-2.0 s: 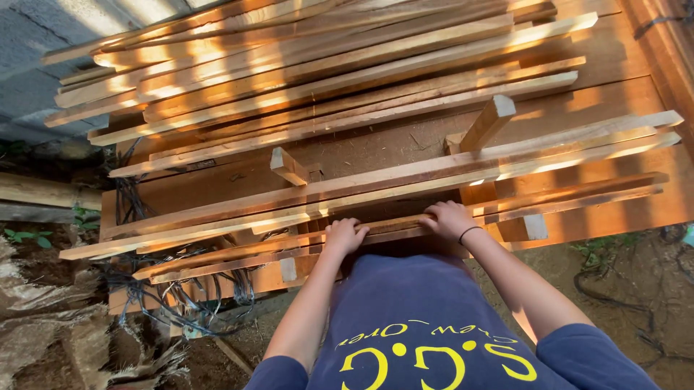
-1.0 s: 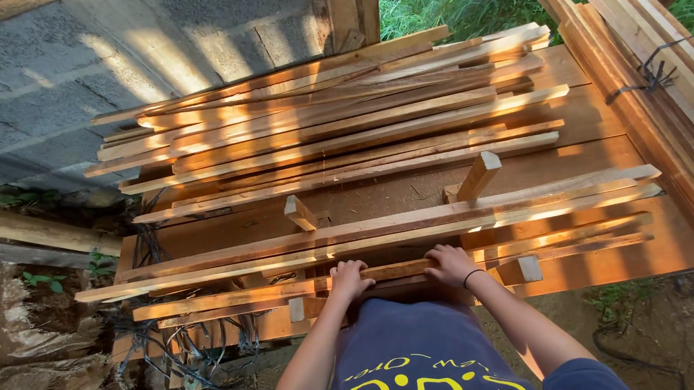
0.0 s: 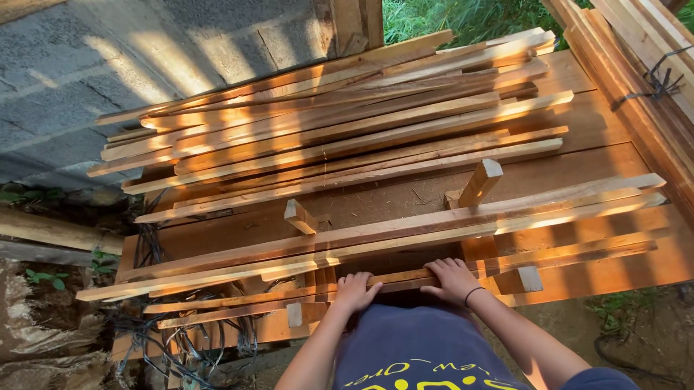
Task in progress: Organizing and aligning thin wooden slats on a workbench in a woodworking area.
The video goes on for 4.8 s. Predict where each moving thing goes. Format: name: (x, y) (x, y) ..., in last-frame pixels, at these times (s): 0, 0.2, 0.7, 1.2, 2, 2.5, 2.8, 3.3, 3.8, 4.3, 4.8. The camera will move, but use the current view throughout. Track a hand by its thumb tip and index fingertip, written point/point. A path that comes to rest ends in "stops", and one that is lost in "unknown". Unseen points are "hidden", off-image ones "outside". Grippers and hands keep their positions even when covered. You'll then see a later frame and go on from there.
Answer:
long pale wooden slat: (388, 246) (388, 246) (388, 246) (388, 247) (400, 290) stops
left hand: (379, 282)/(371, 277) (380, 282)/(370, 279) (363, 266)/(361, 257) (359, 265)/(351, 248) (359, 304)/(357, 291) (361, 305)/(357, 295) (371, 296)/(357, 291) (360, 305)/(357, 287) (361, 303)/(359, 291) (367, 279)/(358, 273) (366, 283)/(360, 282)
right hand: (423, 288)/(427, 267) (429, 292)/(428, 269) (424, 263)/(428, 248) (426, 251)/(427, 233) (442, 292)/(444, 276) (447, 296)/(445, 282) (436, 294)/(443, 280) (440, 290)/(436, 275) (436, 292)/(434, 279) (413, 268)/(420, 255) (411, 270)/(429, 274)

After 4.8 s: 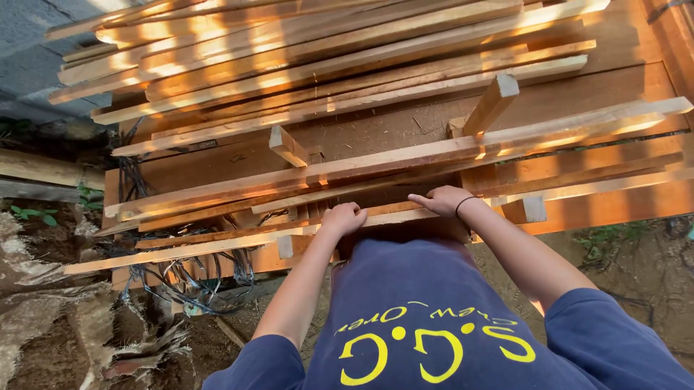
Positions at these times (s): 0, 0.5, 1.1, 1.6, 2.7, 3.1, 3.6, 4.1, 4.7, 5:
short wooden slat: (384, 183) (384, 183) (391, 187) (391, 194) (397, 199) (395, 197) (395, 198) stops
reddish-brown wooden slat: (386, 166) (386, 166) (386, 166) (386, 166) (386, 166) (386, 166) (386, 166) (392, 169) (395, 192) (393, 191)
left hand: (364, 211)/(358, 211) (366, 206)/(359, 191) (365, 202)/(358, 190) (361, 195)/(356, 191) (371, 204)/(357, 205) (366, 203)/(352, 198) (362, 194)/(357, 202) (358, 190)/(351, 174) (362, 196)/(351, 198) (358, 199)/(349, 192)
right hand: (412, 196)/(429, 201) (420, 187)/(428, 176) (417, 187)/(428, 178) (418, 184)/(429, 180) (422, 193)/(433, 195) (422, 194)/(435, 182) (418, 187)/(431, 194) (422, 176)/(428, 161) (425, 183)/(431, 185) (424, 195)/(428, 179)

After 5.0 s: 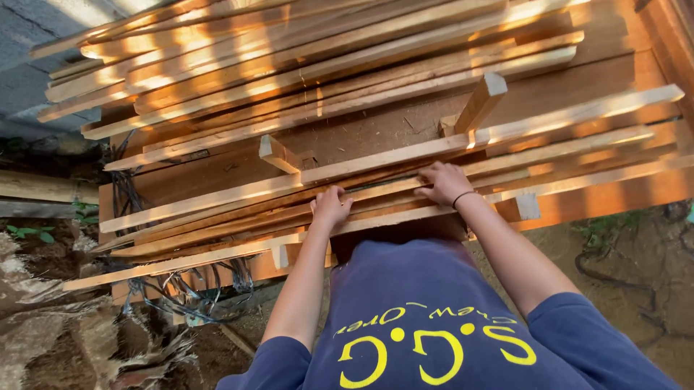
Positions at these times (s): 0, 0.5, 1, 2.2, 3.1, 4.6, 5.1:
reddish-brown wooden slat: (386, 190) (388, 201) stops
brown wooden slat: (382, 174) (382, 174) (382, 174) (382, 173) (385, 188) (389, 195) hidden
wide pale wooden slat: (390, 157) (390, 157) (390, 157) (390, 157) (390, 157) (388, 159) (385, 174)
left hand: (351, 200)/(342, 193) (355, 206)/(353, 207) (356, 208)/(355, 206) (354, 191)/(345, 182) (355, 192)/(342, 191) (348, 185)/(332, 160) (354, 185)/(344, 177)
right hand: (417, 192)/(420, 175) (416, 195)/(422, 190) (415, 201)/(420, 192) (404, 173)/(409, 161) (409, 175)/(416, 172) (405, 165)/(407, 136) (409, 169)/(417, 159)

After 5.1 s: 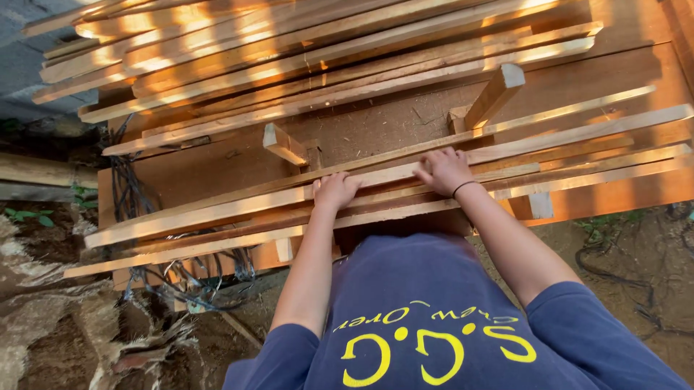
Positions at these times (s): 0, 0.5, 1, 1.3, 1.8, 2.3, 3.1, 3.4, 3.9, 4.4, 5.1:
wide pale wooden slat: (390, 174) (389, 189) (390, 193) stops
thin bowed wooden slat: (382, 157) (382, 157) (382, 157) (382, 157) (382, 157) (382, 157) (382, 157) (383, 160) (388, 182) (387, 185) (384, 189)
left hand: (358, 184)/(348, 175) (354, 200)/(350, 195) (360, 205)/(354, 192) (362, 202)/(359, 199) (366, 205)/(358, 199) (360, 206)/(353, 204) (358, 192)/(351, 199) (360, 172)/(350, 163) (352, 182)/(346, 184) (364, 191)/(354, 190) (360, 199)/(350, 193)
right hand: (415, 170)/(423, 161) (417, 190)/(424, 181) (415, 196)/(415, 183) (408, 195)/(415, 190) (408, 202)/(410, 187) (416, 197)/(417, 189) (419, 183)/(425, 178) (406, 154)/(416, 147) (418, 167)/(428, 171) (418, 179)/(424, 177) (419, 187)/(430, 182)

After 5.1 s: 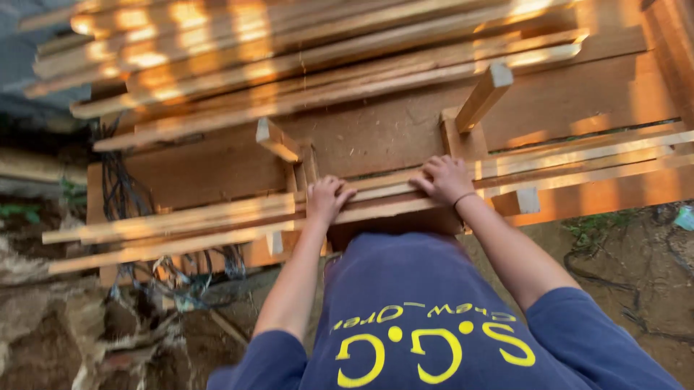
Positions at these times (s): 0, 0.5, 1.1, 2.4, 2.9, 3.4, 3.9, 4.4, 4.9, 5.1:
long pale wooden slat: (388, 209) (388, 209) (387, 206) (381, 171) (376, 151) (387, 161) (373, 169) (383, 192) (384, 205) (382, 202)
reddish-brown wooden slat: (388, 200) (388, 200) (387, 196) (380, 161) (375, 141) (387, 151) (373, 161) stops
wide pale wooden slat: (386, 192) (386, 192) (386, 188) (380, 151) (374, 132) (387, 141) (374, 152) (380, 147) stops
thin bowed wooden slat: (380, 181) (378, 180) (382, 179) (374, 140) (368, 122) (381, 133) (367, 144) (371, 139) stops
left hand: (356, 191)/(345, 185) (351, 182)/(347, 183) (335, 201)/(341, 205) (334, 156)/(350, 142) (317, 156)/(351, 164) (358, 155)/(353, 181) (324, 184)/(321, 171) (340, 207)/(336, 195) (350, 206)/(333, 210) (349, 206)/(337, 206)
right hand: (415, 180)/(426, 175) (414, 181)/(422, 170) (430, 203)/(416, 167) (441, 166)/(420, 122) (431, 148)/(407, 113) (413, 163)/(406, 125) (420, 162)/(422, 152) (428, 197)/(437, 184) (407, 208)/(419, 198) (406, 205)/(418, 192)

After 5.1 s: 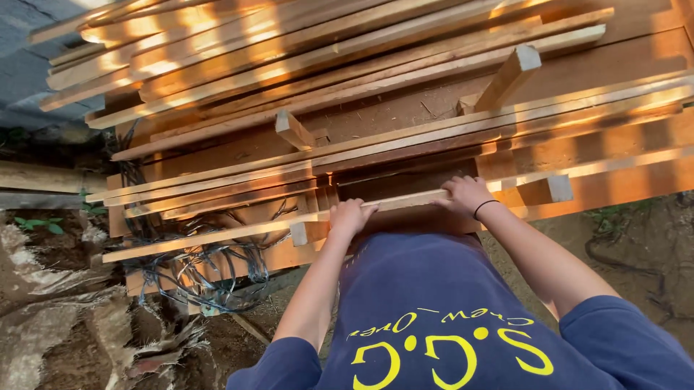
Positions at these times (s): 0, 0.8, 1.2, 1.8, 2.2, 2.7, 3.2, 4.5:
reddish-brown wooden slat: (397, 155) (397, 155) (397, 155) (404, 161) (405, 179) (412, 200) (412, 194) (409, 201)
left hand: (374, 206)/(362, 207) (373, 216)/(365, 199) (366, 181)/(357, 165) (358, 181)/(351, 169) (359, 193)/(355, 183) (372, 213)/(368, 208) (369, 213)/(366, 201) (371, 219)/(365, 205)
right hand: (432, 203)/(444, 190) (432, 200)/(440, 188) (435, 171)/(442, 147) (439, 165)/(443, 147) (453, 179)/(451, 166) (455, 202)/(456, 190) (449, 204)/(452, 186) (453, 208)/(452, 190)

